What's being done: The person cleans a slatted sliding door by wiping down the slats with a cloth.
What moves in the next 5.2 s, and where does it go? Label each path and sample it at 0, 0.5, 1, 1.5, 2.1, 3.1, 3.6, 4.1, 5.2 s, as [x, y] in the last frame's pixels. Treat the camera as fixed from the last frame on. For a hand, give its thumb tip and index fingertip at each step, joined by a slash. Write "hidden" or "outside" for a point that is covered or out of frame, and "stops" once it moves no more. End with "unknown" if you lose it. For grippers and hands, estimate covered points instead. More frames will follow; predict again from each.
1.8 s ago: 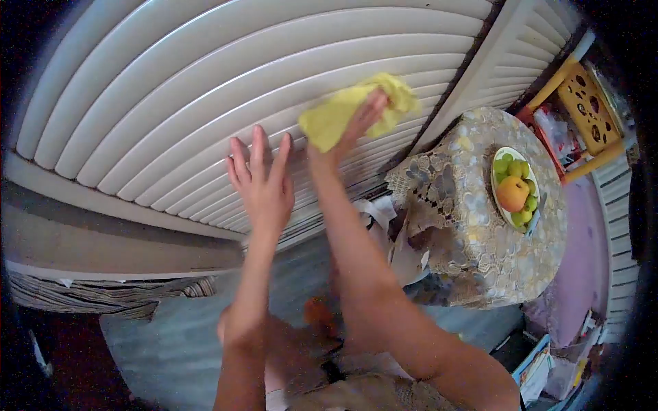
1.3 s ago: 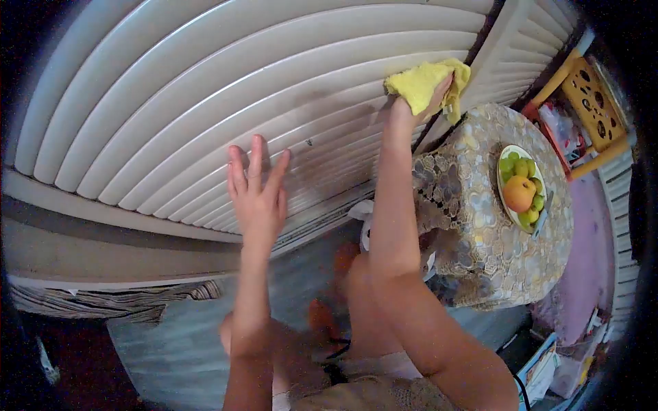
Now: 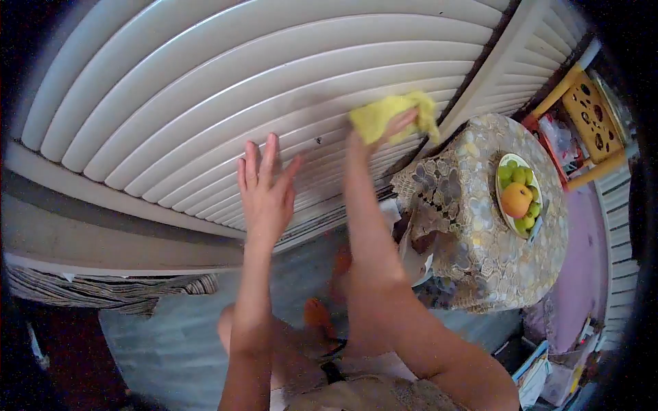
yellow cleaning cloth: [393, 113] [410, 114] [319, 136] [255, 162] [311, 141] [268, 160] [328, 141] [255, 174] [198, 190]
left hand: [282, 185]/[299, 159] [269, 200]/[283, 180] [231, 202]/[238, 186] [212, 202]/[213, 189] [202, 202]/[202, 189] [214, 204]/[215, 190] [210, 203]/[211, 191] [211, 203]/[212, 196] [174, 221]/[174, 217]
right hand: [368, 105]/[410, 105] [384, 104]/[429, 107] [300, 134]/[344, 121] [233, 197]/[232, 168] [277, 152]/[308, 129] [249, 190]/[250, 161] [288, 149]/[344, 129] [239, 208]/[231, 188] [197, 224]/[190, 203]

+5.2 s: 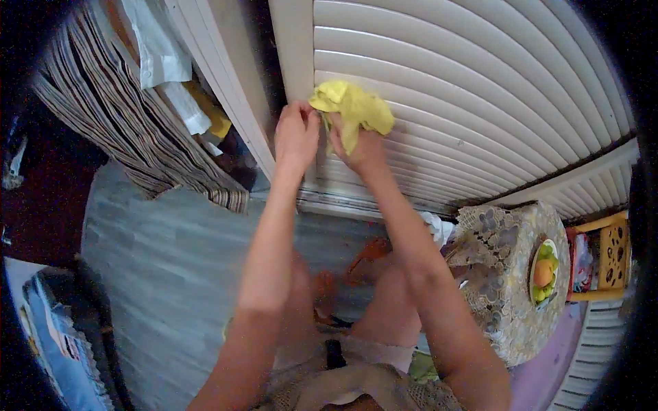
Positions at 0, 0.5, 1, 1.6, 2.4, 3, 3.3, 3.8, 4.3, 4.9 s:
yellow cleaning cloth: [352, 108] [337, 116] hidden hidden [361, 137] [375, 139] [425, 117] [434, 123] [424, 131] [464, 152]
left hand: [313, 115]/[310, 112] [303, 105]/[289, 97] [312, 107]/[291, 100] [330, 102]/[296, 81] [330, 105]/[304, 80] unknown
right hand: [329, 133]/[331, 112] [318, 147]/[324, 122] unknown

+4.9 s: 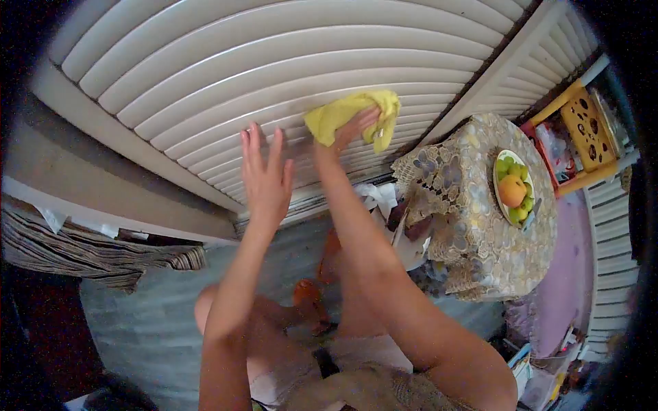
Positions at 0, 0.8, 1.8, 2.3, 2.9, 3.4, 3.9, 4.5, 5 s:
yellow cleaning cloth: [352, 113] [396, 114] [405, 124] [401, 129] [376, 140] [320, 146] [295, 154] [284, 148] [279, 158]
left hand: [285, 160]/[281, 129] [286, 165]/[289, 134] [298, 166]/[301, 138] [288, 177]/[291, 149] [272, 178]/[277, 153] [259, 168]/[260, 151] [245, 161]/[247, 151] [237, 174]/[237, 164] [239, 182]/[238, 170]
right hand: [326, 107]/[372, 104] [381, 100]/[408, 109] [384, 111]/[384, 110] [386, 118]/[381, 111] [363, 126]/[355, 119] [326, 128]/[320, 126] [268, 163]/[298, 143] [267, 180]/[265, 162] [273, 171]/[273, 153]

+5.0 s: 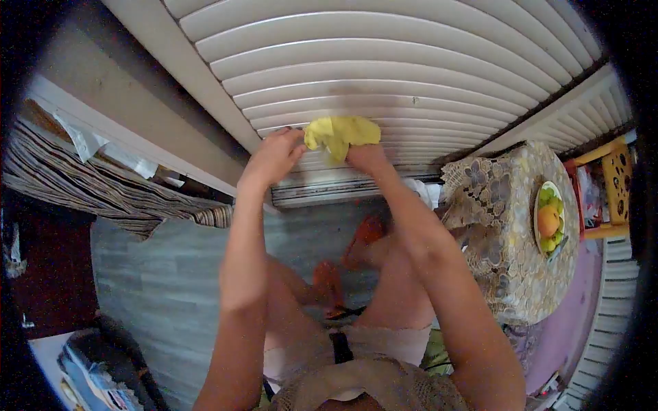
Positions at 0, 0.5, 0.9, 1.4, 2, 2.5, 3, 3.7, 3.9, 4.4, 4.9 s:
yellow cleaning cloth: [341, 134] [345, 135] [361, 116] [430, 119] [353, 135] [353, 130] [413, 128] [280, 117] [281, 132] [261, 132] [312, 128]
left hand: [303, 147]/[303, 135] [287, 147]/[284, 135] [290, 146]/[288, 134] [286, 142]/[285, 129] [291, 145]/[288, 133] [302, 149]/[300, 135] [286, 145]/[284, 133] [259, 149]/[256, 154] [259, 150]/[263, 145] [230, 149]/[245, 140] [242, 143]/[256, 146]
right hand: [334, 145]/[336, 127] [347, 147]/[341, 132] [344, 135]/[349, 109] [404, 114]/[446, 115] [348, 136]/[376, 127] [336, 145]/[353, 130] [386, 124]/[414, 125] [278, 151]/[273, 136] [282, 157]/[276, 144] [265, 161]/[268, 155] [319, 147]/[325, 139]

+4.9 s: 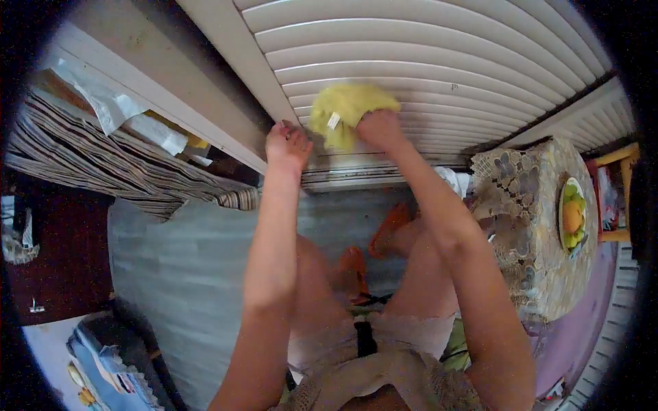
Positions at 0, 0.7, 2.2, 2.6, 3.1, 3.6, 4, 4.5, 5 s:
yellow cleaning cloth: [347, 110] [334, 125] [350, 117] [404, 127] [417, 121] [328, 131] [364, 135] [343, 139] [337, 152]
left hand: [277, 122]/[289, 125] [327, 127]/[343, 123] [347, 99]/[347, 97] [403, 121]/[387, 105] [428, 130]/[413, 115] [314, 110]/[325, 108] [344, 114]/[354, 112] [329, 123]/[338, 119] [322, 132]/[327, 132]
right hand: [354, 130]/[360, 122] [337, 149]/[334, 144] [393, 143]/[399, 137] [431, 128]/[438, 127] [471, 107]/[463, 108] [473, 110]/[466, 111] [462, 109]/[459, 108] [458, 110]/[459, 110] [456, 110]/[459, 110]

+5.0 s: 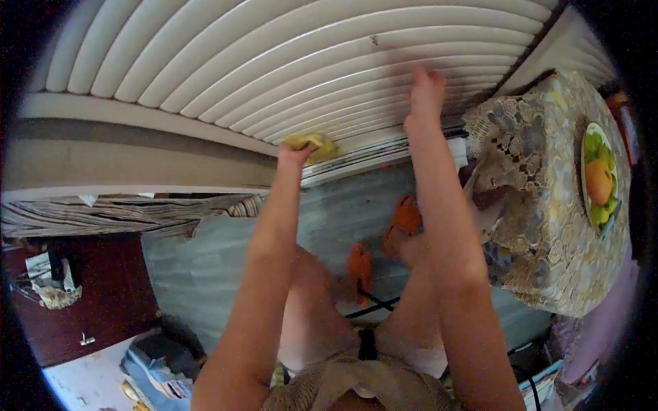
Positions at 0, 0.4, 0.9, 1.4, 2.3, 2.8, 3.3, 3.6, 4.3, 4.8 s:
yellow cleaning cloth: [313, 145] [337, 138] [323, 148] [361, 132] [334, 141] [318, 147] [304, 157] [316, 147] [328, 135] [370, 113]
left hand: [289, 130]/[299, 127] [329, 124]/[342, 118] [298, 134]/[310, 132] [333, 118]/[346, 115] [302, 127]/[314, 127] [292, 133]/[304, 128] [272, 143]/[285, 137] [288, 132]/[301, 126] [300, 122]/[313, 116] [344, 96]/[358, 88]
right hand: [413, 65]/[422, 64] [406, 74]/[420, 73] [416, 72]/[424, 74] [416, 72]/[419, 72] [418, 72]/[420, 72] [402, 77]/[410, 75] [378, 95]/[373, 99] [374, 94]/[368, 98] [408, 80]/[404, 82] [419, 77]/[415, 84]

